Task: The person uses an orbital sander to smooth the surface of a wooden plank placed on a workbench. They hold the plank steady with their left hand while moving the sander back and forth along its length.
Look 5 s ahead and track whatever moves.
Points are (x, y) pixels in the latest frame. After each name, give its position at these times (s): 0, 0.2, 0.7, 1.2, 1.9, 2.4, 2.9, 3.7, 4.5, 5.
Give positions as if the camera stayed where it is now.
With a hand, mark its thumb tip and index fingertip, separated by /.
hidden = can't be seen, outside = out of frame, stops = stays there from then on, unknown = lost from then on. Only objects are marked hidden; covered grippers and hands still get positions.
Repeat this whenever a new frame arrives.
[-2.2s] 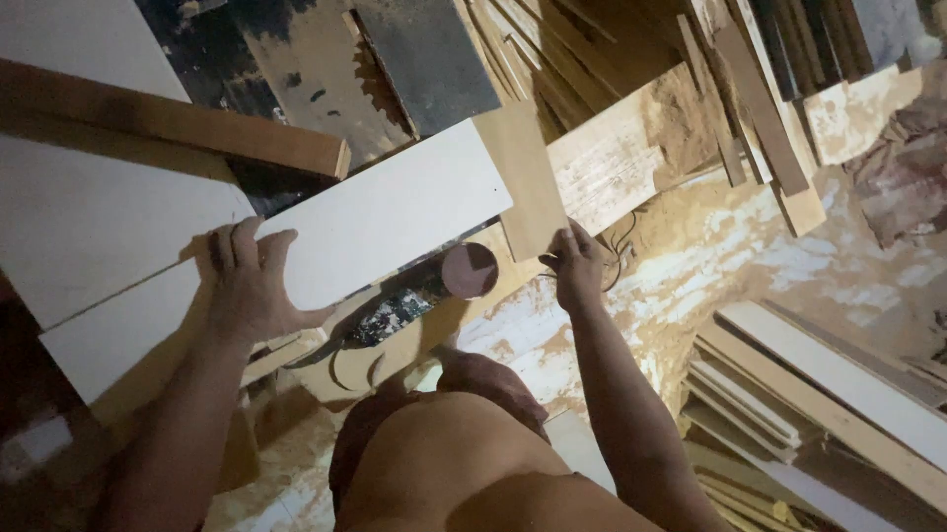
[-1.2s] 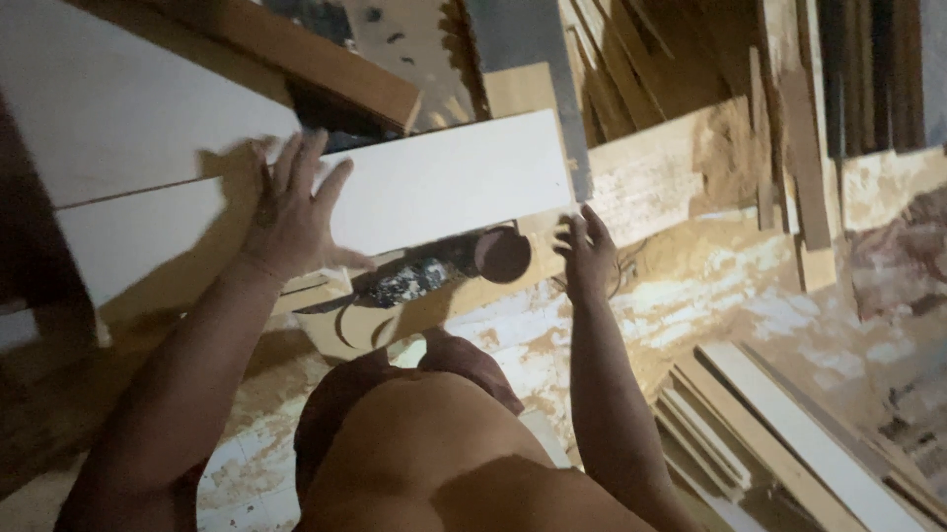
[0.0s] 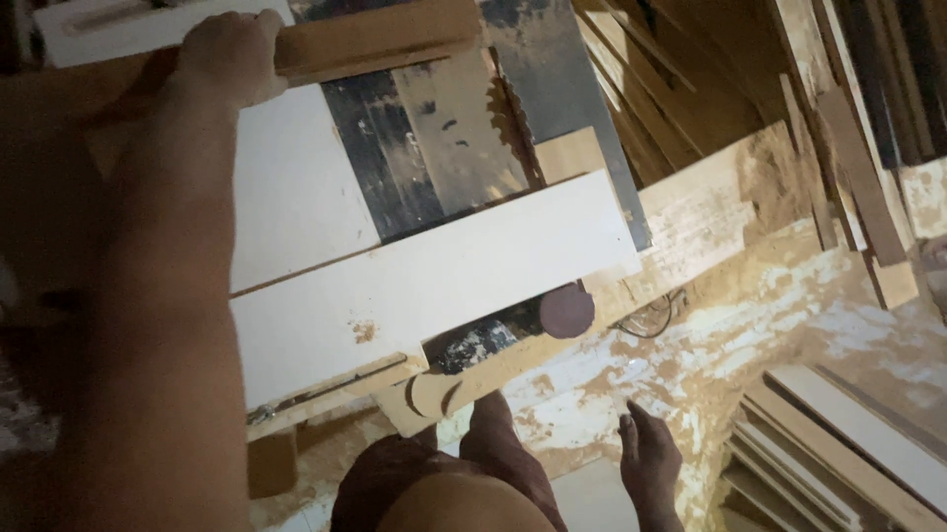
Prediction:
corded sander with yellow-rimmed disc: (507, 331) (507, 331) (507, 331) (507, 331) (507, 331) (507, 331) (498, 326) (623, 413) (688, 480) (688, 427)
long brown wooden plank: (244, 50) (205, 47) (153, 62) (354, 321) (352, 279) (323, 218) (287, 206) stops
long reddish-brown wooden plank: hidden hidden hidden (365, 301) (373, 270) (374, 275) (390, 266) (369, 258) (368, 292) (370, 309)
long brown plank with saw marks: hidden hidden hidden (372, 331) (408, 312) (408, 308) (408, 308) (408, 308) (384, 328) (388, 334)
left hand: (277, 81)/(270, 34) (229, 102)/(211, 19) (190, 104)/(149, 69) (356, 345)/(342, 304) (349, 307)/(336, 267) (306, 260)/(276, 229) (432, 329)/(421, 270) (402, 268)/(407, 239) (428, 319)/(425, 274) (479, 368)/(460, 315)
right hand: (628, 418)/(630, 403) (636, 427)/(639, 411) (625, 424)/(627, 406) (588, 405)/(590, 393) (588, 420)/(593, 405) (528, 413)/(531, 399) (479, 311)/(495, 334) (613, 423)/(598, 405) (655, 496)/(664, 456) (662, 437)/(681, 409)

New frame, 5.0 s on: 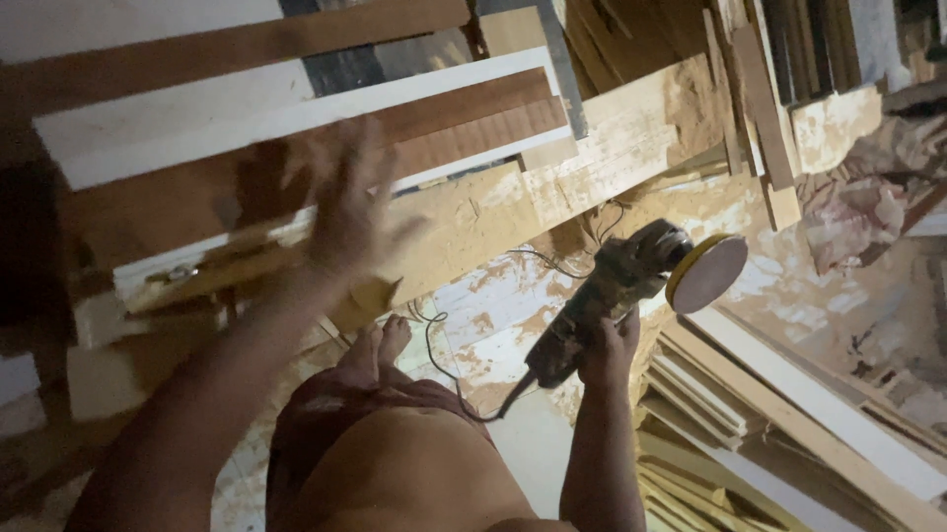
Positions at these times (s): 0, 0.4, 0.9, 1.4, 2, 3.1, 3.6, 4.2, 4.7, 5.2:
corded sander with yellow-rimmed disc: (621, 288) (598, 269) (540, 274) (507, 224) (408, 180) (479, 152) (513, 149) (574, 156) (597, 145) (592, 125)
left hand: (430, 212)/(412, 146) (550, 383)/(539, 334) (489, 376)/(487, 326) (401, 298)/(391, 269) (290, 216)/(266, 159) (284, 212)/(261, 159) (283, 210)/(260, 155) (285, 201)/(257, 148) stops
right hand: (598, 307)/(616, 283) (588, 265)/(582, 247) (562, 260)/(535, 234) (477, 234)/(514, 213) (385, 205)/(446, 169) (459, 176)/(511, 148) (490, 176)/(543, 151) (545, 175)/(600, 156) (573, 164)/(623, 150) (565, 148)/(619, 129)

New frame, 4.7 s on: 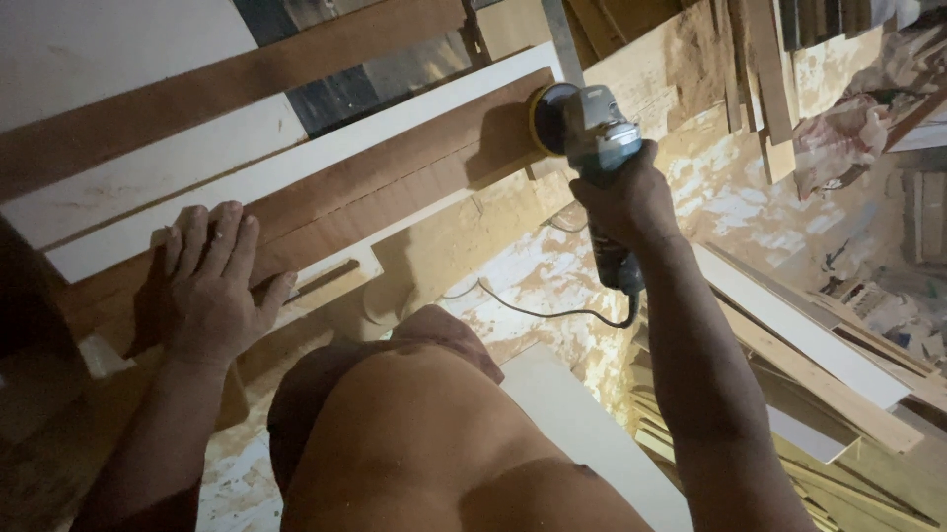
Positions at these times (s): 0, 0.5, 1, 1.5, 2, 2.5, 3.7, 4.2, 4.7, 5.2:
corded sander with yellow-rimmed disc: (604, 166) (598, 146) (559, 143) (476, 180) (595, 130) (541, 133) (455, 164) (493, 146) (527, 141) (601, 153)
right hand: (579, 184)/(629, 161) (569, 167)/(623, 141) (532, 170)/(586, 136) (455, 215)/(492, 159) (566, 148)/(616, 119) (495, 150)/(565, 114) (425, 201)/(473, 154) (463, 181)/(516, 136) (499, 173)/(550, 134) (574, 171)/(624, 147)

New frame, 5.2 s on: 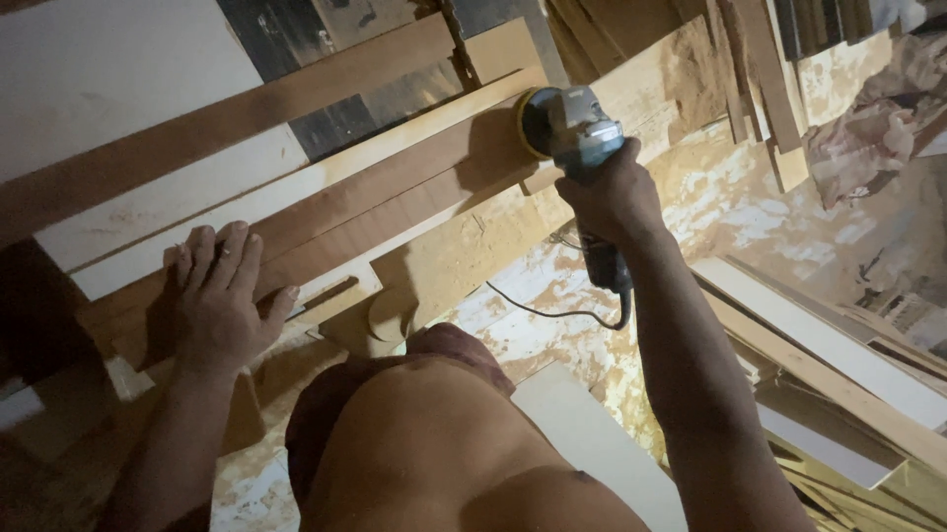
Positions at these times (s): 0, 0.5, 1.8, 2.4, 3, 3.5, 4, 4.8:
corded sander with yellow-rimmed disc: (589, 166) (597, 167) (377, 209) (377, 209) (390, 198) (536, 154) (573, 184) (487, 223)
left hand: (291, 284)/(256, 234) (291, 285)/(256, 235) (282, 300)/(262, 255) (278, 296)/(256, 260) (281, 291)/(260, 236) stops
right hand: (562, 184)/(612, 159) (570, 184)/(618, 161) (364, 239)/(403, 199) (354, 244)/(402, 197) (371, 233)/(417, 196) (506, 176)/(560, 144) (546, 199)/(600, 176) (465, 264)/(510, 215)

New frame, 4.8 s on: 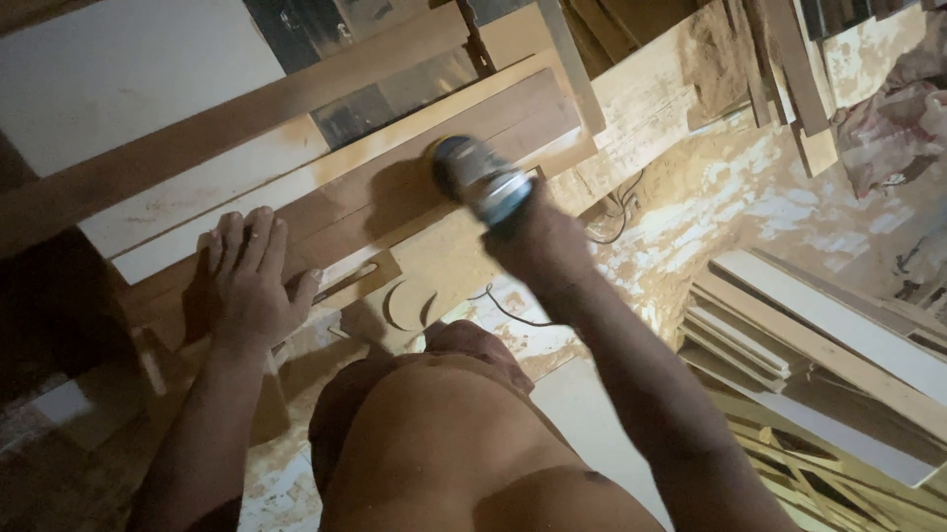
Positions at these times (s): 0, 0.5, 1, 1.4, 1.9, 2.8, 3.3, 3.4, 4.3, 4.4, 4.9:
corded sander with yellow-rimmed disc: (503, 204) (597, 167) (473, 225) (424, 243) (332, 280) (365, 225) (328, 231) (336, 225) (415, 190) (417, 190) (299, 239)
long reddish-brown wooden plank: (340, 197) (340, 197) (337, 199) (315, 211) (329, 201) (312, 209) (312, 206) (310, 206) (320, 201) (320, 200) (352, 189)
long brown plank with saw marks: (358, 228) (359, 227) (357, 230) (335, 241) (347, 232) (332, 240) (332, 239) (330, 239) (339, 234) (340, 233) (369, 223)
left hand: (310, 271)/(281, 223) (314, 271)/(283, 224) (257, 302)/(199, 251) (245, 308)/(198, 268) (247, 320)/(206, 260) (254, 306)/(209, 261) (218, 287)/(207, 261) (216, 291)/(209, 266) (250, 305)/(198, 264) (250, 303)/(197, 262) (229, 300)/(212, 289)
right hand: (482, 245)/(526, 196) (571, 187)/(626, 162) (458, 255)/(501, 207) (410, 278)/(446, 227) (341, 316)/(354, 267) (356, 262)/(389, 210) (328, 266)/(346, 221) (322, 268)/(360, 216) (393, 218)/(441, 174) (397, 217)/(443, 173) (294, 275)/(328, 227)

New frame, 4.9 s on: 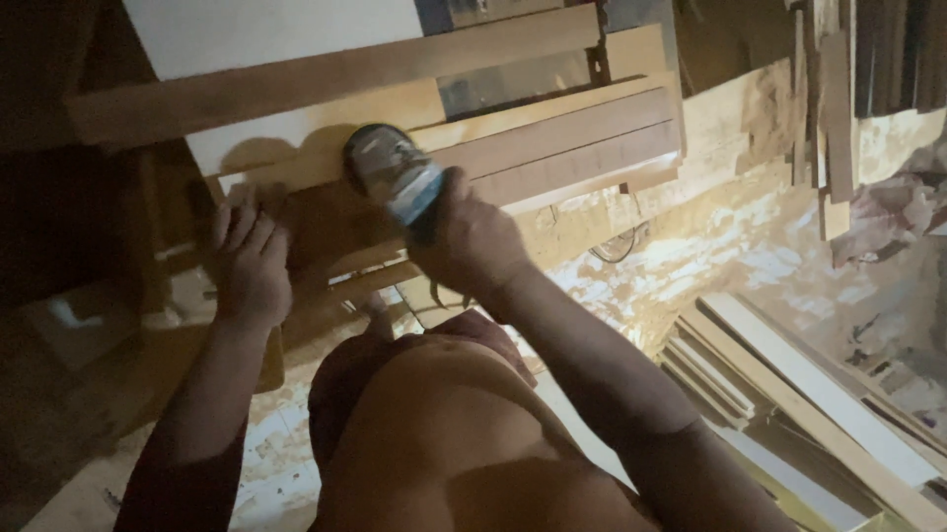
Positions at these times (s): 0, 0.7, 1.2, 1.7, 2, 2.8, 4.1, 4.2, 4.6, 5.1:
corded sander with yellow-rimmed disc: (417, 199) (674, 152) (612, 208) (419, 255) (547, 225) (738, 273) (674, 340) (673, 336) (666, 324) (657, 318)
long reddish-brown wooden plank: (444, 160) (441, 166) (444, 161) (442, 164) (448, 165) (464, 155) (538, 161) (509, 148) (360, 181) (327, 179)
long brown plank with saw marks: (451, 197) (450, 200) (451, 198) (451, 196) (454, 202) (472, 188) (544, 184) (515, 163) (361, 198) (321, 213)
left hand: (300, 243)/(287, 229) (327, 247)/(291, 202) (322, 246)/(291, 204) (300, 251)/(288, 197) (325, 249)/(290, 204) (433, 211)/(406, 142) (527, 223)/(511, 198) (525, 188)/(503, 173) (372, 159)/(362, 177) (348, 181)/(330, 196)
right hand: (405, 234)/(448, 195) (646, 164)/(697, 149) (579, 231)/(634, 208) (409, 289)/(452, 246) (525, 259)/(564, 225) (730, 262)/(752, 270) (671, 324)/(681, 330) (666, 329)/(671, 336) (656, 317)/(658, 318) (649, 314)/(649, 315)

